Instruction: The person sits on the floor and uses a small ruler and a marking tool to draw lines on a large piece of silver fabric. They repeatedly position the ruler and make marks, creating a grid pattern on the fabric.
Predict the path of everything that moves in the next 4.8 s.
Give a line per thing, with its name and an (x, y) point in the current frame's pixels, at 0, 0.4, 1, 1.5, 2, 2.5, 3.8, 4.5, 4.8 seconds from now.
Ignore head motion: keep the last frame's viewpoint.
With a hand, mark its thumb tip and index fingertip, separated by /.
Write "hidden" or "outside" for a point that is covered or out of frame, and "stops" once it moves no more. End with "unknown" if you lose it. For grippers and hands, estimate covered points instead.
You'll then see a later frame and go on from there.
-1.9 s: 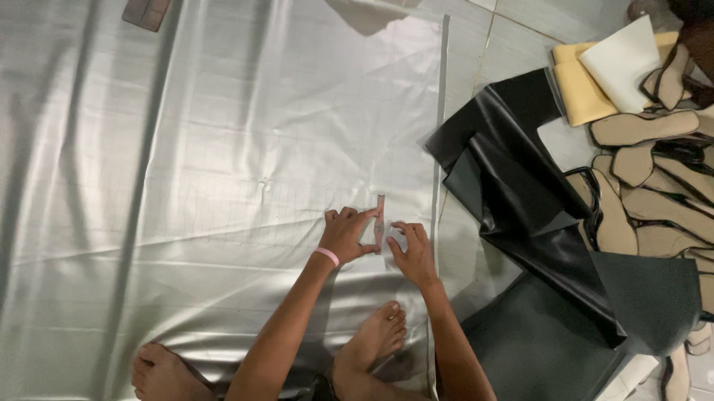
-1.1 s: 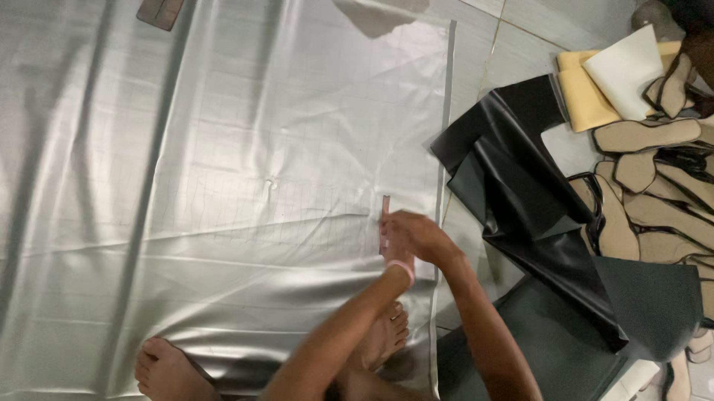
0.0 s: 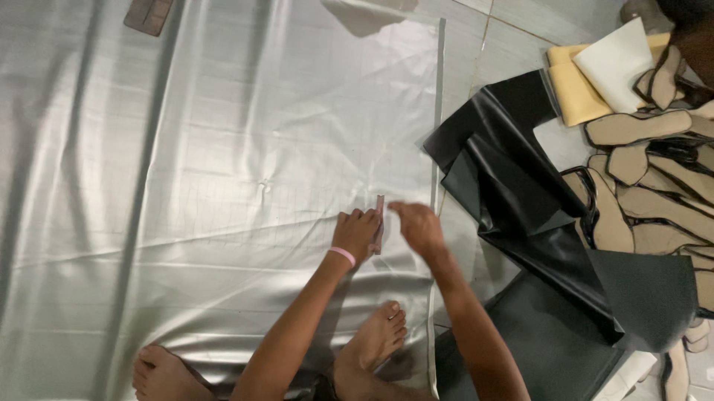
small pinkish ruler strip: (379, 225) (381, 223) (381, 224) (397, 228) stops
thin marking pen: (390, 206) (385, 252) (390, 228) (420, 232) hidden hidden (408, 201) (403, 255) (406, 231)
left hand: (375, 249)/(377, 221) (381, 252)/(372, 204) (381, 253)/(373, 207) (396, 257)/(391, 214) (398, 255)/(389, 211) (397, 253)/(392, 213) (398, 235)/(401, 220) (396, 252)/(397, 222) (395, 252)/(396, 223)
right hand: (400, 210)/(390, 207) (398, 259)/(392, 255) (403, 227)/(395, 225) (427, 227)/(422, 229) (399, 252)/(401, 225) (400, 250)/(406, 223) (419, 198)/(410, 199) (417, 261)/(409, 257) (419, 235)/(413, 231)

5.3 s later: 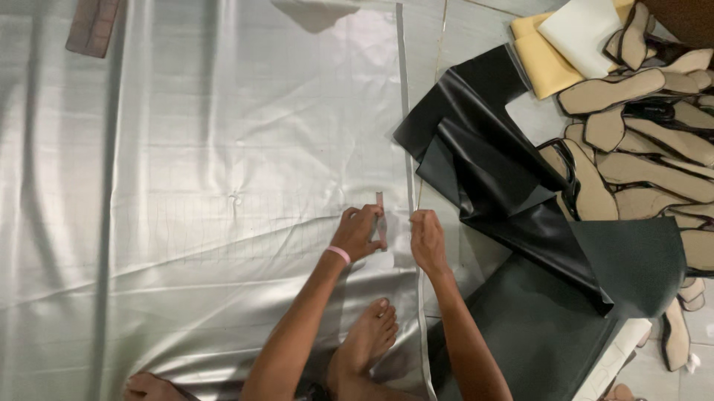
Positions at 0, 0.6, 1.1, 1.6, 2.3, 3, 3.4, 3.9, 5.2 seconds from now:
small pinkish ruler strip: (382, 222) (384, 218) (384, 218) (384, 217) (386, 217) (384, 217) (388, 219) (385, 219) (396, 217)
thin marking pen: (412, 219) hidden hidden hidden hidden (393, 190) (397, 251) (395, 223) hidden
left hand: (386, 248)/(380, 213) (386, 248)/(381, 206) (384, 245)/(380, 209) (385, 244)/(380, 211) (389, 239)/(390, 226) (384, 244)/(383, 212) (387, 243)/(385, 212) (386, 245)/(383, 214) (394, 243)/(393, 211)
right hand: (415, 216)/(414, 215) (387, 249)/(390, 218) (388, 250)/(390, 219) (389, 251)/(391, 220) (395, 241)/(389, 238) (407, 194)/(396, 192) (411, 258)/(400, 254) (409, 224)/(402, 222) (398, 249)/(403, 221)

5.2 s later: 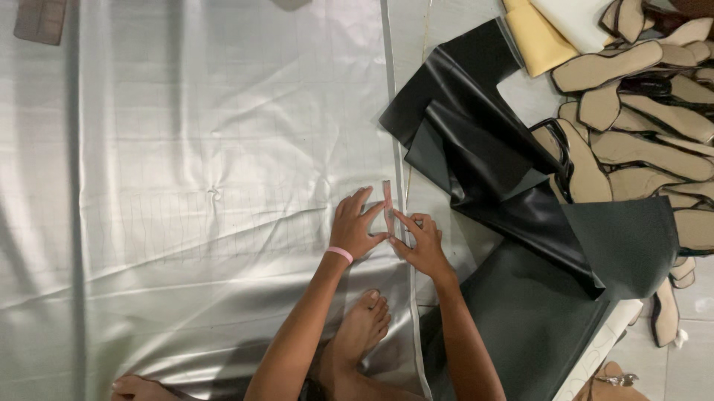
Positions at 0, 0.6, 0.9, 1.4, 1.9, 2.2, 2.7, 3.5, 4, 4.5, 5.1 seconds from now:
small pinkish ruler strip: (388, 209) (387, 209) (386, 211) (389, 208) (390, 202) (391, 208) (390, 209) (323, 185) (10, 141) (139, 303) (136, 309)
thin marking pen: hidden hidden hidden hidden (400, 177) (400, 233) (406, 224) hidden hidden hidden hidden
left hand: (386, 237)/(384, 203) (388, 235)/(382, 205) (393, 242)/(395, 232) (397, 236)/(403, 220) (391, 213)/(393, 193) (397, 232)/(389, 198) (392, 235)/(388, 200) (314, 188)/(315, 184) (0, 161)/(12, 151) (145, 311)/(134, 303) (149, 308)/(130, 302)
right hand: (391, 242)/(395, 214) (391, 242)/(396, 213) (429, 202)/(422, 197) (393, 217)/(393, 209) (417, 173)/(406, 174) (411, 239)/(402, 233) (417, 229)/(412, 224) (443, 237)/(436, 233) (365, 222)/(366, 200) (338, 228)/(340, 203) (285, 235)/(280, 208)

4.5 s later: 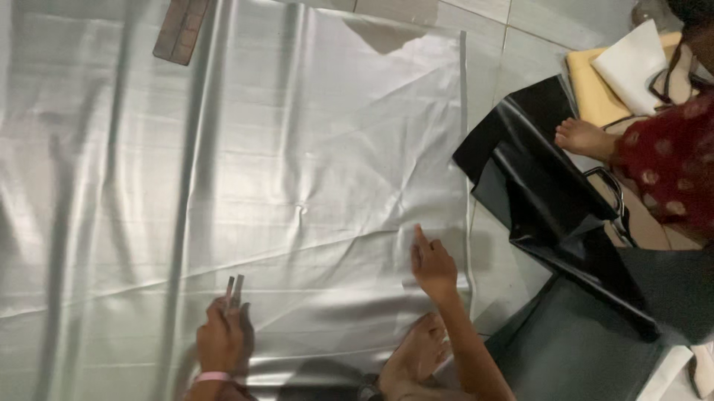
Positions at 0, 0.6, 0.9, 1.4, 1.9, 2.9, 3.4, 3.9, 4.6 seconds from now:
small pinkish ruler strip: (229, 301) (229, 305) (229, 309) (226, 309) (195, 313) (74, 298) (33, 289) (23, 288) (49, 289)
left hand: (234, 308)/(223, 300) (241, 305)/(224, 298) (241, 308)/(231, 301) (239, 310)/(220, 302) (210, 309)/(194, 300) (94, 292)/(72, 295) (47, 285)/(31, 291) (41, 285)/(22, 288) (65, 283)/(49, 285)
right hand: (414, 247)/(417, 224) (364, 249)/(362, 224) (342, 249)/(336, 227) (304, 255)/(296, 232) (278, 242)/(270, 221) (232, 237)/(221, 212) (198, 222)/(186, 200) (205, 225)/(175, 198) (198, 253)/(199, 212)

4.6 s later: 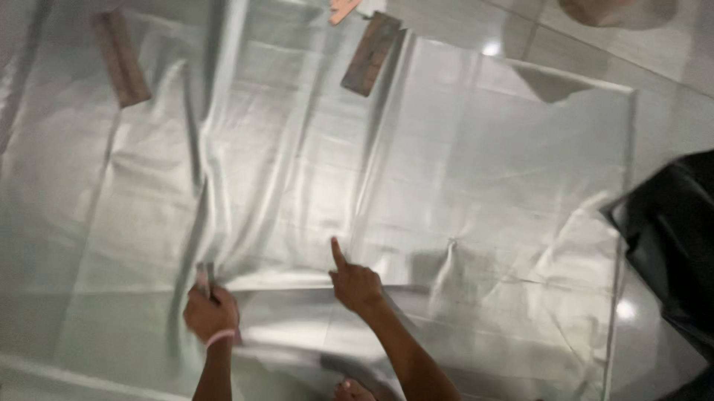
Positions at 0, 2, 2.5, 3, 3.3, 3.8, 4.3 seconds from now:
small pinkish ruler strip: (203, 284) hidden hidden hidden (188, 275) (189, 273) (209, 277)
right hand: (331, 271)/(338, 233) (551, 284)/(559, 254) (534, 287)/(535, 251) (509, 278)/(503, 244) (493, 272)/(486, 238) (458, 269)/(449, 234) (427, 261)/(414, 225)

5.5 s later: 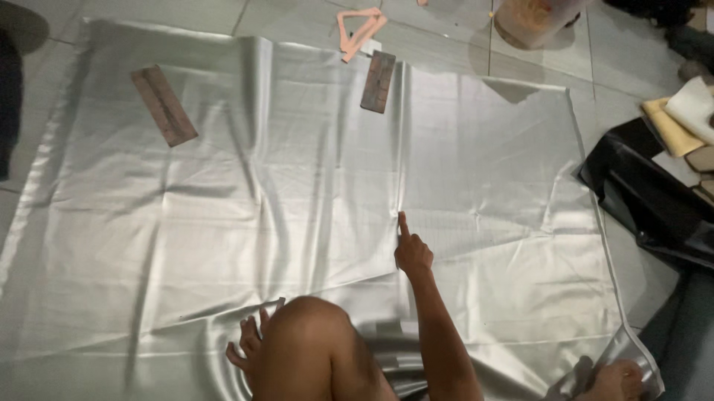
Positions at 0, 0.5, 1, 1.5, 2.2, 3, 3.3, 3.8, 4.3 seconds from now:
small pinkish ruler strip: (271, 309) (248, 311) stops
left hand: (268, 328)/(250, 315) (230, 311)/(206, 298) (229, 307)/(204, 294) (225, 303)/(201, 291) (228, 304)/(202, 292) (223, 302)/(198, 290) (227, 303)/(200, 289) (227, 302)/(202, 289) (224, 297)/(199, 287)
right hand: (406, 247)/(405, 212) (397, 258)/(393, 223) (370, 236)/(363, 203) (349, 238)/(342, 207) (300, 226)/(286, 197) (250, 221)/(236, 196) (239, 223)/(222, 197) (203, 217)/(187, 196) (168, 217)/(146, 194)

